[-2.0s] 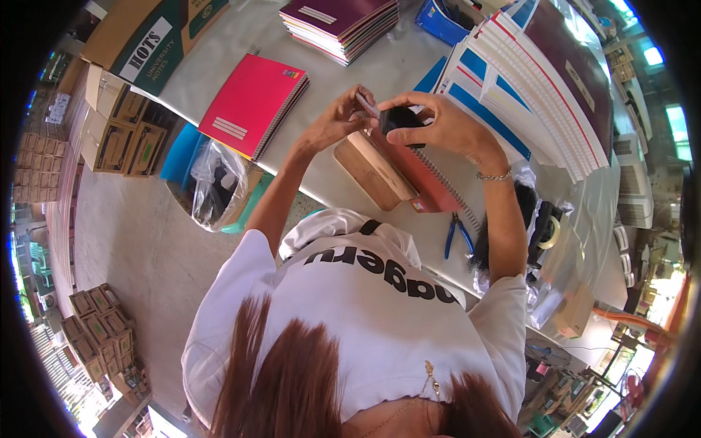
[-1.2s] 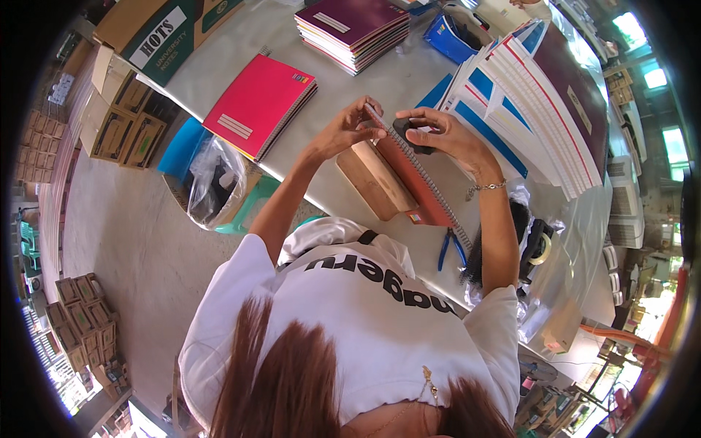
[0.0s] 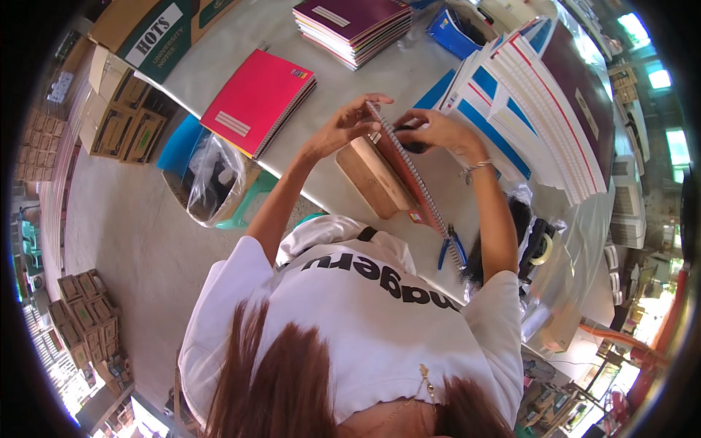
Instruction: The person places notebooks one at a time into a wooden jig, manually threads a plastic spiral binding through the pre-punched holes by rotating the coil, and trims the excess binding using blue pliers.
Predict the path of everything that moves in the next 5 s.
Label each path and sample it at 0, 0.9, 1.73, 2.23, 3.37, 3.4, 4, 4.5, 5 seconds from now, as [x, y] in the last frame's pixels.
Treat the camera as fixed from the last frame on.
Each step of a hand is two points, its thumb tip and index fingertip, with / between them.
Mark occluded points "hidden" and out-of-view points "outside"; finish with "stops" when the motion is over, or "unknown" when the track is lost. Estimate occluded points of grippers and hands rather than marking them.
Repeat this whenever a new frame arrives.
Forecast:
red-brown spiral notebook: [411, 178] [415, 179] [419, 185] [394, 153] [385, 148] [386, 148] [412, 177] [404, 173] [408, 169]
black rounded coil-spinning tool: [413, 137] [404, 125] [405, 130] [476, 199] stops
blue pliers: [450, 247] [450, 247] [450, 247] [450, 247] [450, 247] [450, 247] [450, 247] [462, 265] [365, 165]
left hand: [383, 127]/[392, 102] [379, 125]/[387, 92] [382, 130]/[386, 112] [382, 133]/[383, 120] [378, 137]/[379, 115] [378, 136]/[379, 115] [375, 130]/[378, 122] [372, 151]/[375, 141] [371, 146]/[382, 138]
right hand: [397, 136]/[398, 128] [398, 115]/[391, 113] [410, 129]/[404, 112] [400, 131]/[413, 137] [391, 119]/[401, 132] [393, 119]/[404, 133] [468, 228]/[486, 221] [448, 257]/[469, 266] [354, 185]/[384, 163]

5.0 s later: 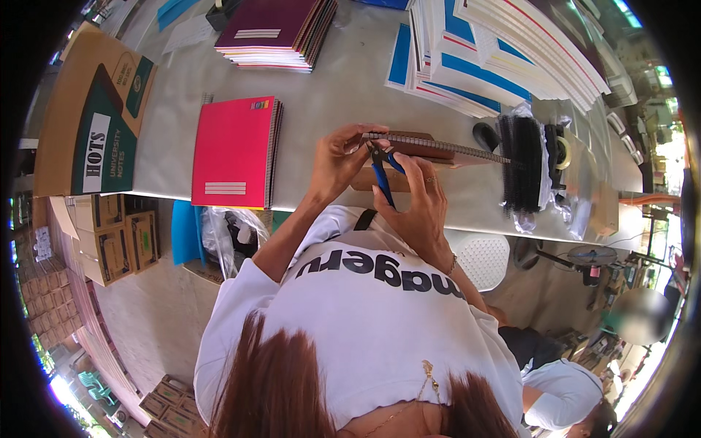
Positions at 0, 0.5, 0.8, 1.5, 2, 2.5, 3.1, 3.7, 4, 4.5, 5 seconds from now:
red-brown spiral notebook: [422, 148] [428, 153] [434, 155] [356, 212] [231, 178] [229, 157] [233, 158] [232, 154] [240, 141] stops
blue pliers: [382, 166] [384, 167] [387, 192] [469, 178] [468, 177] [468, 176] [466, 174] [468, 177] [467, 178] [466, 177] [476, 180]
maroon unbound notebook: [559, 15] [559, 15] [559, 15] [559, 15] [559, 15] [559, 15] [559, 15] [559, 15] [559, 15] [579, 20] [571, 10]
left hand: [375, 143]/[382, 131] [373, 146]/[384, 129] [373, 146]/[378, 131] [269, 119]/[270, 97] [226, 84]/[224, 77] [279, 143]/[254, 121] [274, 162]/[252, 130] [275, 149]/[252, 125] [306, 79]/[291, 53] [557, 31]/outside [547, 26]/[565, 26]
right hand: [381, 189]/[400, 156] [377, 190]/[397, 160] [394, 187]/[380, 177] [463, 184]/[474, 166] [463, 185]/[473, 167] [463, 183]/[474, 165] [461, 184]/[473, 166] [461, 185]/[472, 166] [459, 187]/[471, 169] [457, 187]/[471, 169] [485, 167]/[496, 150]

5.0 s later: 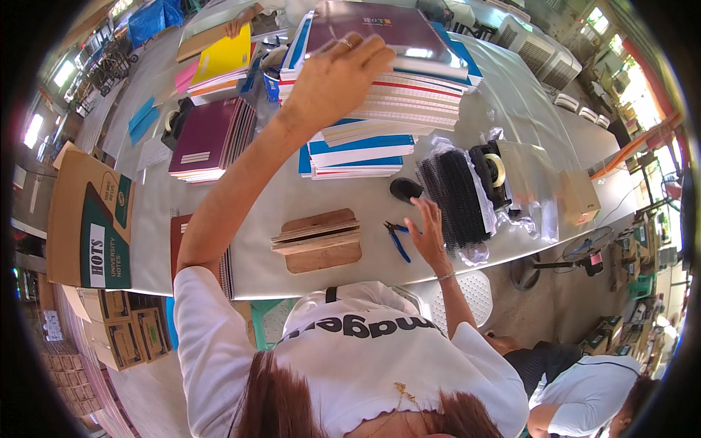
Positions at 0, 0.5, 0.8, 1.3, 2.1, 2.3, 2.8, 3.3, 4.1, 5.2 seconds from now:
orange notebook: hidden [510, 15] [383, 33] [384, 35] [397, 33] [404, 36] [401, 33] [398, 34] [403, 42] [386, 42]
left hand: [374, 68]/[389, 55] outside [319, 16]/[308, 12] [295, 29]/[296, 27] [301, 32]/[304, 35] [302, 27]/[299, 26] [294, 14]/[298, 25] [291, 21]/[297, 25] [301, 22]/[305, 26] [293, 22]/[295, 25]
right hand: [409, 220]/[414, 199] [499, 116]/[511, 102] [508, 38]/[486, 37] [452, 41]/[450, 42] [451, 41]/[456, 41] [459, 42]/[463, 45] [453, 36]/[462, 31] [474, 9]/[465, 11] [464, 31]/[475, 32] [458, 16]/[466, 17]

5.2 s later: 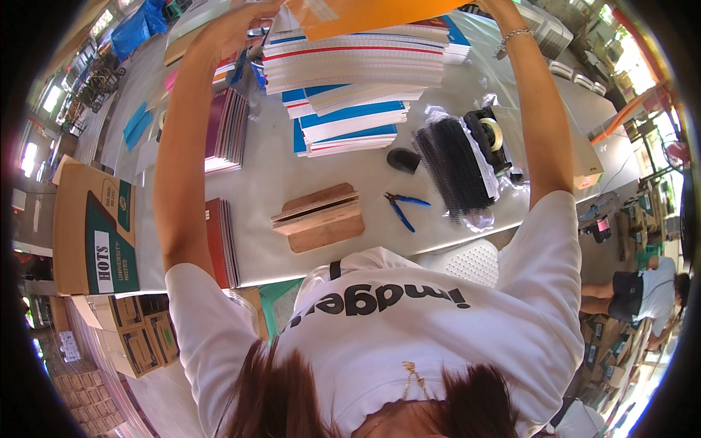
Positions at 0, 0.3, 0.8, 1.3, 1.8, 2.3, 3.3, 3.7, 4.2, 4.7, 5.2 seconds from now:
orange notebook: [367, 14] [356, 11] [369, 18] [454, 128] [405, 204] [310, 210] [301, 205] [299, 204] [291, 201] [287, 199] [284, 200]
black plastic spiral coil: hidden hidden hidden hidden hidden hidden hidden hidden [437, 191] [385, 183] [377, 186]
left hand: [273, 4]/[276, 9] [282, 2]/[285, 10] outside [342, 134]/[353, 92] [343, 207]/[351, 194] [286, 231]/[276, 217] [226, 196]/[237, 193] [218, 203]/[230, 191] [364, 213]/[347, 188] [362, 194]/[349, 185] [363, 195]/[351, 189]
right hand: outside outside outside [486, 123]/[495, 105] [412, 200]/[410, 188] [374, 219]/[367, 201] [486, 183]/[488, 186] [511, 164]/[509, 163] [430, 171]/[426, 163] [388, 189]/[385, 180] [380, 189]/[374, 181]

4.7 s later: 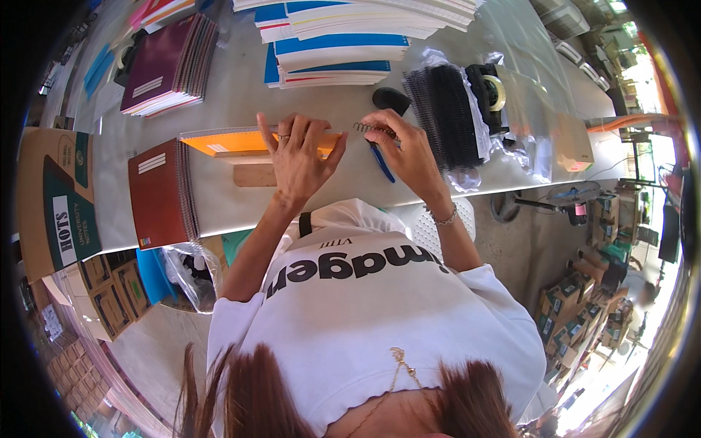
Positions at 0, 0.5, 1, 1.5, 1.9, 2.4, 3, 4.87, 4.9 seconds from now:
black rounded coil-spinning tool: [391, 100] [391, 100] [391, 100] [391, 100] [391, 100] [391, 100] [392, 103] [350, 123] [348, 120]
black plastic spiral coil: [370, 128] [361, 131] [355, 135] [350, 142] [349, 136] [355, 147] [364, 169] [378, 165] [376, 163]
left hand: [340, 137]/[326, 126] [341, 139]/[328, 131] [340, 144]/[330, 135] [338, 148]/[334, 135] [342, 149]/[335, 130] [341, 155]/[338, 133] [331, 173]/[335, 158] [319, 156]/[301, 139] [319, 155]/[300, 138]
right hand: [373, 135]/[371, 125] [363, 135]/[358, 125] [360, 139]/[352, 131] [363, 150]/[355, 137] [355, 140]/[355, 130] [357, 151]/[352, 142] [400, 114]/[396, 92] [345, 145]/[334, 121] [344, 141]/[333, 119]

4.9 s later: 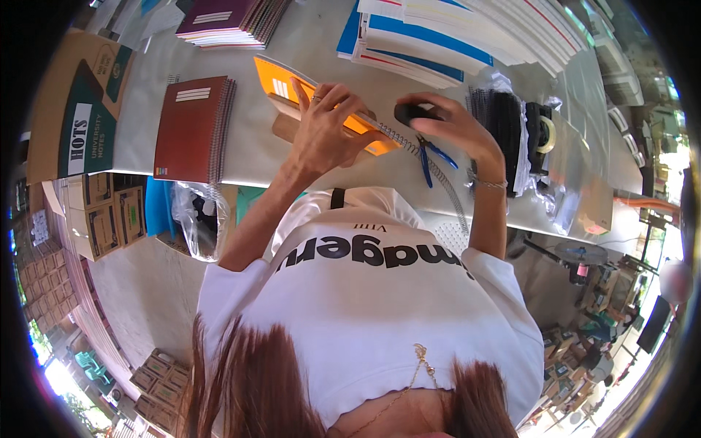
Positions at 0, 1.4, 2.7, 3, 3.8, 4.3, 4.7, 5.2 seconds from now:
black rounded coil-spinning tool: [416, 115] hidden [402, 125] [406, 100] [388, 102] [404, 101] [402, 99] [403, 59]
orange notebook: [320, 107] [344, 108] [335, 109] [337, 109] [341, 109] [351, 107] stops
black plastic spiral coil: [429, 164] [429, 137] [437, 165] [421, 141] [417, 139] [420, 125] [417, 122] [410, 123]
left hand: [376, 138]/[364, 115] [373, 119]/[356, 91] [366, 126]/[350, 100] [362, 123]/[350, 98] [358, 112]/[339, 84] [356, 104]/[332, 75] [354, 101]/[333, 70] [338, 95]/[316, 60]
right hand: [406, 134]/[400, 108] [407, 102]/[392, 95] [396, 96]/[387, 92] [403, 89]/[389, 80] [397, 89]/[384, 88] [406, 87]/[400, 85] [408, 82]/[400, 81] [389, 66]/[375, 64]

